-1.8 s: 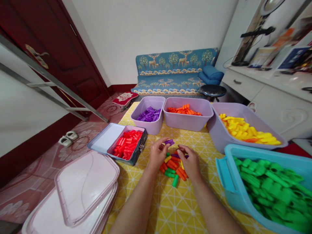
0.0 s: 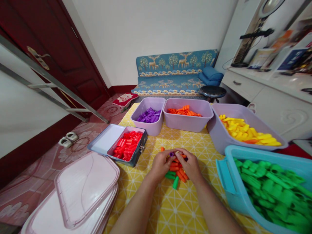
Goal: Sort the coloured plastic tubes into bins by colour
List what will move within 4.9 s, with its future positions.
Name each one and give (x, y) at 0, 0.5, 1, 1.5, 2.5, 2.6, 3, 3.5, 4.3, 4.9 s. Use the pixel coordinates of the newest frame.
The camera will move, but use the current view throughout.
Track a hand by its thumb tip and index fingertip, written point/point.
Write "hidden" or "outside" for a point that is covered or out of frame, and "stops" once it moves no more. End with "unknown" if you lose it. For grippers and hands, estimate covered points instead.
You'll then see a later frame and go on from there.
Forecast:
purple plastic tube: (172, 154) (174, 153) (161, 138) hidden hidden hidden hidden hidden hidden hidden
orange plastic tube: (162, 149) (162, 149) (162, 149) (162, 149) (176, 150) (177, 150) (176, 150) (177, 149) (177, 117) hidden
left hand: (174, 157)/(178, 151) (175, 157)/(175, 159) (164, 141)/(165, 136) (159, 125)/(156, 115) (174, 151)/(177, 149) (174, 150)/(176, 149) (176, 153)/(179, 149) (175, 151)/(179, 153) (172, 147)/(176, 152) (172, 148)/(174, 153)
right hand: (177, 154)/(175, 150) (176, 155)/(173, 152) (179, 152)/(177, 149) (179, 151)/(176, 150) (178, 152)/(175, 147) (178, 152)/(176, 148) (180, 151)/(178, 148) (180, 151)/(179, 146) (195, 142)/(192, 135) (180, 152)/(179, 144)

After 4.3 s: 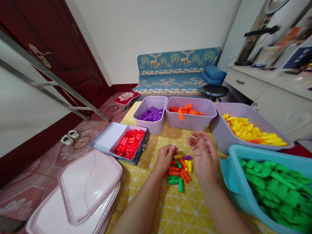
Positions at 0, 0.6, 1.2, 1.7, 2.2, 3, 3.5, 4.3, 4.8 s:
orange plastic tube: hidden (174, 145) (173, 150) (180, 159) (197, 87) hidden hidden hidden hidden
yellow plastic tube: (177, 157) (177, 157) (177, 157) (177, 157) (177, 157) (175, 152) (161, 135) (165, 145) (169, 154)
purple plastic tube: (187, 158) (187, 158) (187, 158) (187, 158) (187, 158) (182, 152) stops
left hand: (174, 146)/(178, 151) (174, 147)/(177, 152) (173, 152)/(177, 147) (174, 149)/(176, 147) (174, 149)/(177, 147) (180, 186)/(179, 157) (179, 151)/(178, 147) (167, 138)/(166, 136) (177, 157)/(177, 151)
right hand: (199, 141)/(195, 133) (182, 151)/(181, 143) (178, 154)/(172, 150) (175, 161)/(171, 160) (187, 143)/(187, 134) (182, 175)/(180, 152) (182, 154)/(181, 141) (183, 149)/(180, 146) (180, 156)/(177, 148)

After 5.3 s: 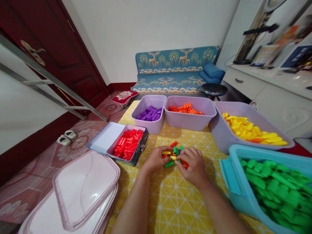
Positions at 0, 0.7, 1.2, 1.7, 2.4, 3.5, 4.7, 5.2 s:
yellow plastic tube: (173, 158) (174, 154) (273, 130) hidden hidden hidden hidden hidden
red plastic tube: (174, 144) (174, 144) (174, 144) (174, 144) (174, 144) (174, 144) (174, 144) (178, 149)
left hand: (170, 159)/(174, 151) (164, 157)/(174, 150) (168, 150)/(170, 143) (172, 155)/(173, 141) (172, 149)/(168, 138) (175, 151)/(174, 146) (173, 145)/(175, 135) (174, 155)/(180, 151)
right hand: (177, 161)/(177, 159) (176, 157)/(174, 153) (221, 138)/(215, 129) (178, 153)/(178, 141) (177, 155)/(176, 149) (178, 152)/(176, 146) (179, 151)/(177, 147) (183, 150)/(182, 146)

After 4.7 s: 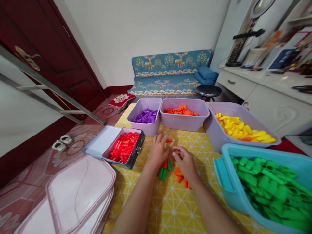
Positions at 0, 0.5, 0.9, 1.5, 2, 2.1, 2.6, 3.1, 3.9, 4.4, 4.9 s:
green plastic tube: hidden hidden (167, 156) (200, 137) hidden hidden hidden hidden hidden hidden hidden
bunch of yellow tubes: hidden hidden hidden (186, 168) (186, 168) (184, 166) (176, 156) (173, 158) hidden hidden hidden
red plastic tube: (169, 141) (172, 150) (172, 152) (172, 156) (172, 156) (172, 156) (172, 156) (172, 156) (172, 156) (176, 157) (181, 159)
left hand: (169, 146)/(171, 137) (170, 156)/(176, 152) (166, 150)/(165, 141) (169, 150)/(171, 148) (190, 189)/(192, 163) (191, 188)/(194, 168) (166, 152)/(171, 150) (166, 151)/(168, 152) (162, 146)/(167, 147) (156, 145)/(166, 142) (156, 143)/(163, 142)
right hand: (174, 153)/(173, 148) (178, 151)/(177, 147) (170, 156)/(167, 150) (202, 143)/(203, 139) (240, 147)/(220, 134) (229, 145)/(213, 135) (174, 157)/(171, 151) (175, 161)/(172, 156) (175, 150)/(174, 147) (165, 167)/(162, 157) (174, 157)/(172, 148)

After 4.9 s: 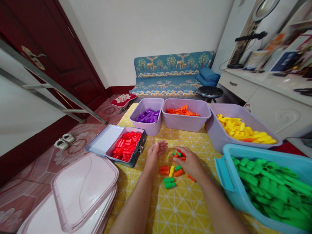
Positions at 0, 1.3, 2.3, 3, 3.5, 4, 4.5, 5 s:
red plastic tube: (182, 158) (139, 138) hidden hidden hidden hidden hidden hidden
bunch of orange tubes: hidden (181, 160) (180, 160) (181, 153) (174, 161) hidden hidden hidden
bunch of orange tubes: (165, 170) (165, 170) (166, 169) (164, 154) (163, 149) (161, 149) (168, 157) (168, 159)
green plastic tube: hidden (175, 153) (175, 153) (175, 153) (175, 153) (175, 153) (175, 155) (179, 165)
green plastic tube: (178, 168) (178, 168) (178, 168) (178, 168) (178, 168) (178, 168) (178, 168) (184, 160)
left hand: (158, 142)/(164, 142) (140, 138)/(144, 137) (168, 176)/(173, 159) (171, 154)/(172, 149) (169, 151)/(166, 143) (166, 149)/(166, 144) (172, 160)/(176, 150) (174, 162)/(176, 157)
right hand: (175, 157)/(174, 148) (187, 148)/(185, 146) (182, 163)/(179, 154) (181, 155)/(179, 150) (174, 162)/(172, 160) (180, 147)/(179, 138) (178, 160)/(173, 148) (181, 168)/(178, 167)

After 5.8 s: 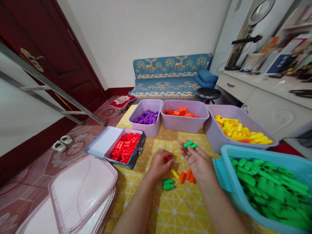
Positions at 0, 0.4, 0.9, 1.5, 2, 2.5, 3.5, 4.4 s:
yellow plastic tube: (175, 174) (175, 174) (175, 174) (177, 161) (178, 154) (176, 156) (170, 159) (266, 128)
pair of green tubes: (169, 185) (169, 185) (170, 183) (169, 169) (169, 159) (167, 158) (166, 159) (170, 159)
bunch of orange tubes: (188, 176) (188, 176) (188, 176) (191, 176) (172, 157) (173, 159) (168, 153) (176, 156)
left hand: (174, 160)/(175, 157) (175, 161)/(175, 157) (173, 195)/(180, 163) (201, 190)/(197, 171) (177, 156)/(176, 151) (158, 144)/(162, 143) (162, 146)/(167, 146) (165, 158)/(168, 149)
right hand: (188, 145)/(188, 143) (262, 146)/(249, 135) (217, 138)/(211, 133) (199, 144)/(190, 145) (185, 148)/(180, 149) (172, 162)/(168, 152) (172, 162)/(171, 160) (177, 157)/(176, 149)

